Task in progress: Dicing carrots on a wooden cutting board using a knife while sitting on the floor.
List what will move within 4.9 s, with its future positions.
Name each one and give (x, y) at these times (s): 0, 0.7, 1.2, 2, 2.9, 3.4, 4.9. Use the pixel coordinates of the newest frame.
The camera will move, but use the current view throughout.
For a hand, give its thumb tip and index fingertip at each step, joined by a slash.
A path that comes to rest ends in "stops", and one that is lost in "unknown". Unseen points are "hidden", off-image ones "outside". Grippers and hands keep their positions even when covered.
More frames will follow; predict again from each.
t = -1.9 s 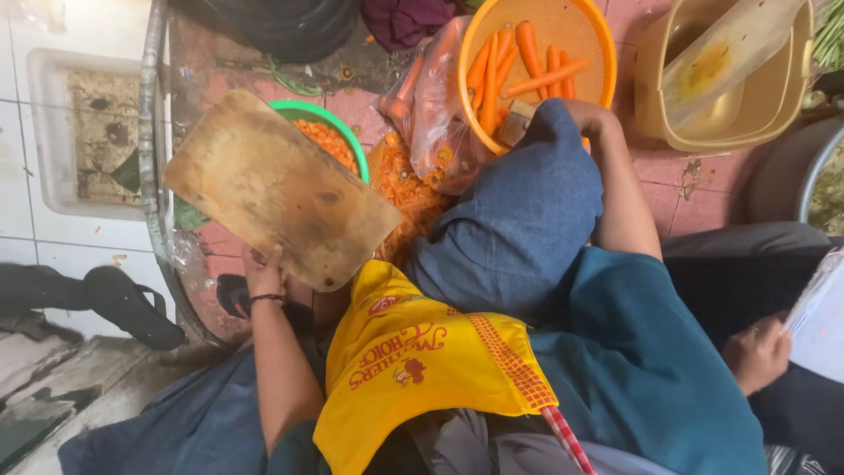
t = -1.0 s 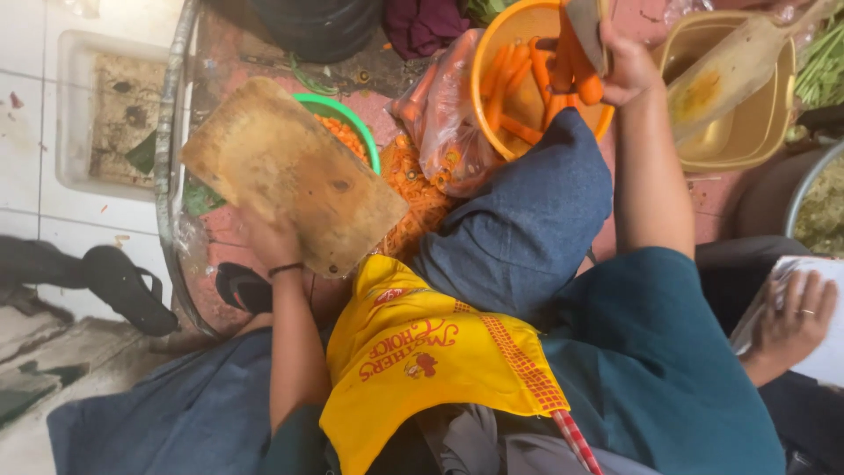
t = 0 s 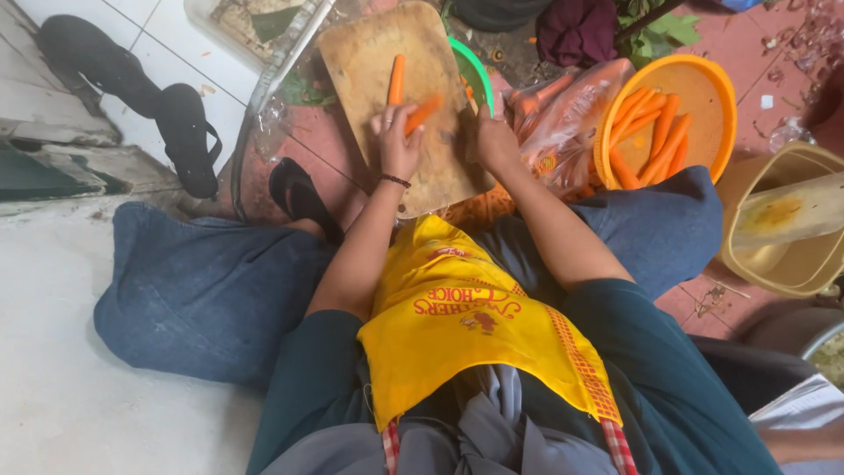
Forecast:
crinkle-cut knife with wooden handle: (471, 121) (456, 115) (450, 115) (414, 119) (422, 128) (410, 127) (400, 130)
peeled carrot: (421, 115) (424, 148) (423, 145) (416, 140) (411, 155) (411, 147) (402, 145)
left hand: (415, 127)/(408, 109) (435, 145)/(446, 130) (441, 143)/(448, 125) (410, 154)/(411, 134) (401, 158)/(411, 145) (408, 143)/(402, 132) (401, 143)/(397, 136)
right hand: (474, 124)/(485, 114) (464, 125)/(469, 116) (458, 134)/(461, 119) (429, 133)/(428, 121) (430, 139)/(433, 128) (412, 135)/(426, 131) (411, 143)/(410, 129)

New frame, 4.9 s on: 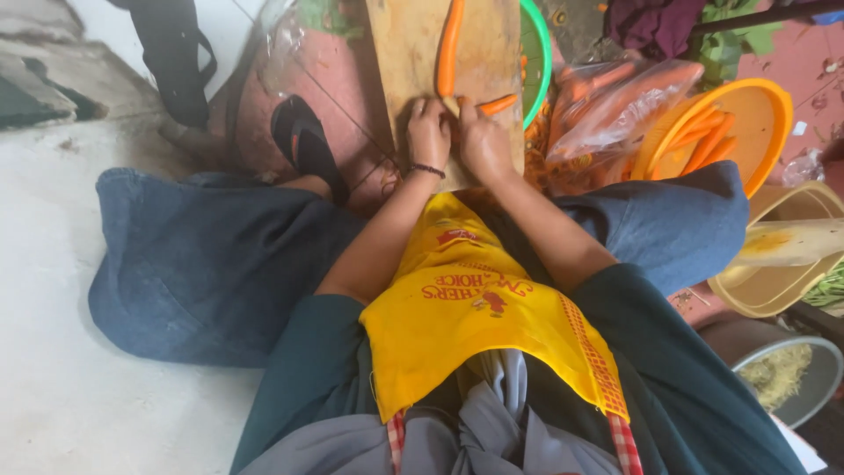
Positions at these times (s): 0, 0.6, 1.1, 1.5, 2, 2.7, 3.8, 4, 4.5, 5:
crinkle-cut knife with wooden handle: (452, 108) (448, 105) (497, 104) (491, 113) (484, 122) (490, 113) (472, 114) (467, 110) (454, 113) (461, 155)
peeled carrot: (444, 121) (441, 119) (463, 121) (460, 123) (453, 127) (464, 127) (459, 131) (456, 127) (448, 125) (460, 120)
left hand: (443, 119)/(442, 111) (440, 120)/(440, 115) (442, 120)/(459, 105) (446, 125)/(457, 108) (440, 137)/(445, 129) (457, 142)/(459, 120) (456, 128)/(460, 117) (454, 127)/(458, 116) (446, 128)/(449, 123) (450, 108)/(457, 104)
right hand: (462, 126)/(465, 109) (457, 122)/(461, 100) (496, 117)/(512, 109) (494, 125)/(505, 124) (494, 132)/(502, 124) (494, 127)/(502, 123) (476, 129)/(487, 119) (476, 123)/(484, 111) (462, 132)/(470, 120) (469, 166)/(475, 149)

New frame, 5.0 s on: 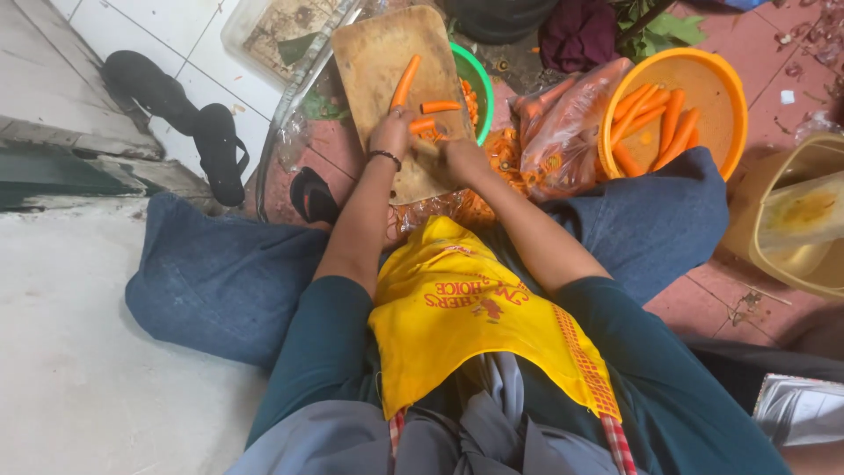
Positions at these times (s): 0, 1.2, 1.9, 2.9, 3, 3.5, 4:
crinkle-cut knife with wooden handle: (426, 150) (407, 115) (425, 103) (410, 106) stops
peeled carrot: (421, 125) (404, 130) (414, 131) (402, 128) (402, 126) (402, 123) (426, 102)
left hand: (409, 117)/(416, 114) (408, 130)/(405, 123) (401, 129)/(401, 118) (402, 135)/(402, 121) (402, 136)/(404, 122) (400, 130)/(401, 123) (398, 128)/(400, 124)
right hand: (433, 157)/(437, 144) (414, 123)/(419, 113) (425, 117)/(428, 106) (418, 120)/(421, 107) (419, 125)/(420, 112) (412, 120)/(417, 112) (416, 119)/(418, 104)

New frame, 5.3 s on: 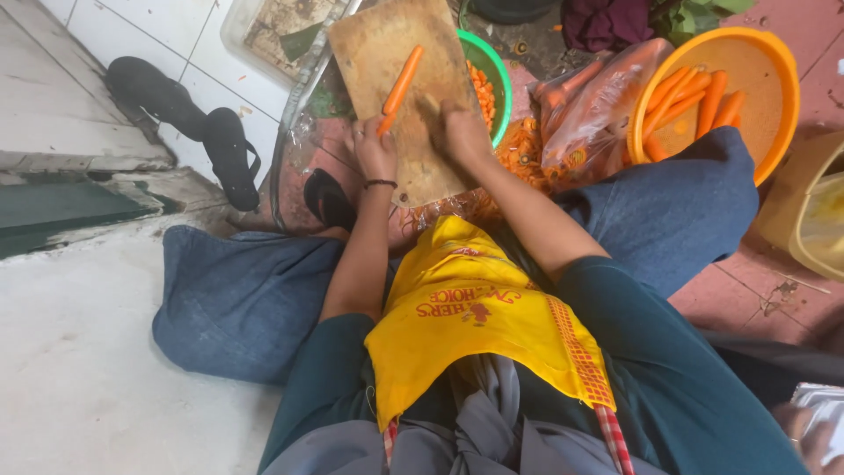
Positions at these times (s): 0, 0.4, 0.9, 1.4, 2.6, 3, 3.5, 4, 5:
crinkle-cut knife with wooden handle: (431, 113) (451, 116) (443, 105) (481, 89) (416, 115) (432, 118) (461, 104) stops
short carrot piece: (386, 123) (381, 140) (372, 143) (375, 146) (411, 134) (420, 137) (426, 140) (431, 138) (430, 133)
left hand: (384, 133)/(380, 117) (379, 143)/(376, 132) (372, 146)/(371, 134) (376, 150)/(377, 138) (425, 130)/(420, 126) (426, 132)/(419, 122) (424, 131)/(428, 125) (429, 150)/(427, 140) (437, 143)/(426, 128)
right hand: (438, 127)/(444, 118) (461, 121)/(466, 110) (448, 110)/(459, 103) (474, 99)/(491, 86) (424, 129)/(433, 117) (434, 130)/(447, 120) (468, 113)/(478, 102) (463, 119)/(474, 111) (461, 120)/(470, 113)

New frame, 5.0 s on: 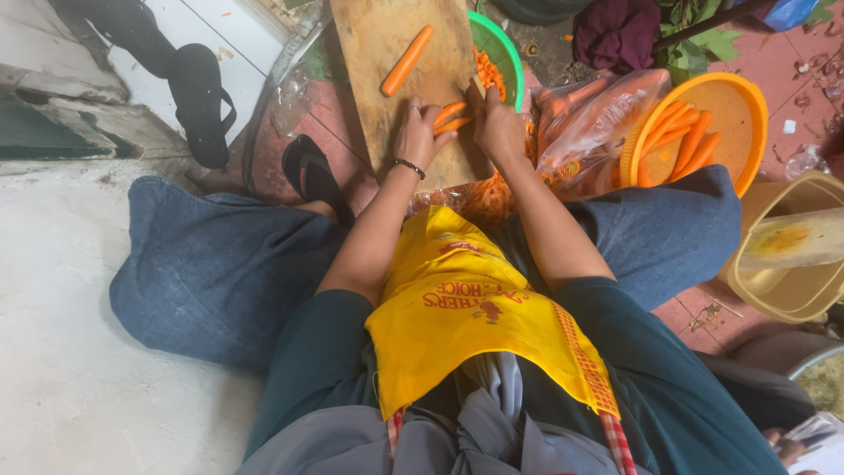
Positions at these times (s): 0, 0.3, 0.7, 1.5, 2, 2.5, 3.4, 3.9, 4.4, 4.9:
crinkle-cut knife with wooden handle: (476, 96) (475, 95) (473, 96) (474, 96) (472, 98) (464, 95) (446, 103) (448, 105) (442, 113) (435, 113)
short carrot piece: (451, 117) (450, 116) (452, 119) (451, 112) (451, 117) (447, 117) (444, 123) (440, 125) (439, 130) (428, 133)
left hand: (447, 129)/(439, 111) (446, 133)/(440, 113) (443, 135)/(449, 112) (439, 129)/(446, 112) (442, 129)/(440, 117) (436, 129)/(442, 115) (438, 125)/(446, 107) (436, 126)/(440, 114) (436, 127)/(438, 119) (426, 142)/(423, 128)
right hand: (479, 109)/(490, 104) (478, 110)/(488, 102) (477, 111)/(487, 102) (478, 111)/(488, 102) (475, 113)/(485, 103) (472, 107)/(479, 101) (467, 120)/(465, 107) (459, 122)/(464, 108) (457, 128)/(460, 113) (442, 132)/(453, 120)

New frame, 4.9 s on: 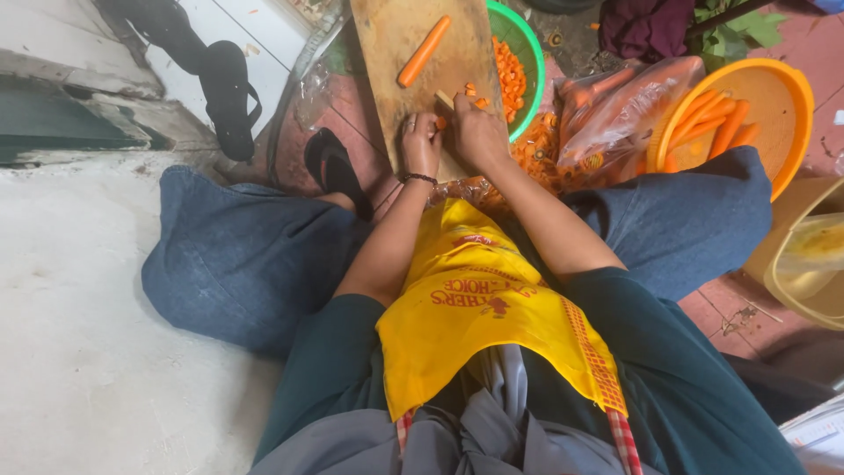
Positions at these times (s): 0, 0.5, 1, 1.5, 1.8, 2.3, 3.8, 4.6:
crinkle-cut knife with wooden handle: (446, 103) (455, 102) (513, 84) (493, 101) (487, 90) (475, 89) (463, 87) (458, 90)
peeled carrot: (423, 50) (423, 50) (427, 58) (408, 73) (440, 128) (441, 124) (448, 110) (448, 103)
short carrot piece: (440, 124) (470, 93) (502, 58) hidden hidden hidden hidden hidden
left hand: (438, 133)/(435, 119) (425, 120)/(427, 106) (419, 90)/(413, 60) (414, 79)/(405, 51) (461, 124)/(469, 107) (457, 125)/(468, 99) (450, 108)/(443, 96) (450, 106)/(444, 92)
right hand: (454, 122)/(465, 110) (459, 119)/(470, 113) (503, 96)/(522, 90) (487, 115)/(502, 106) (492, 103)/(506, 94) (482, 115)/(489, 98) (464, 102)/(476, 95) (459, 104)/(469, 92)

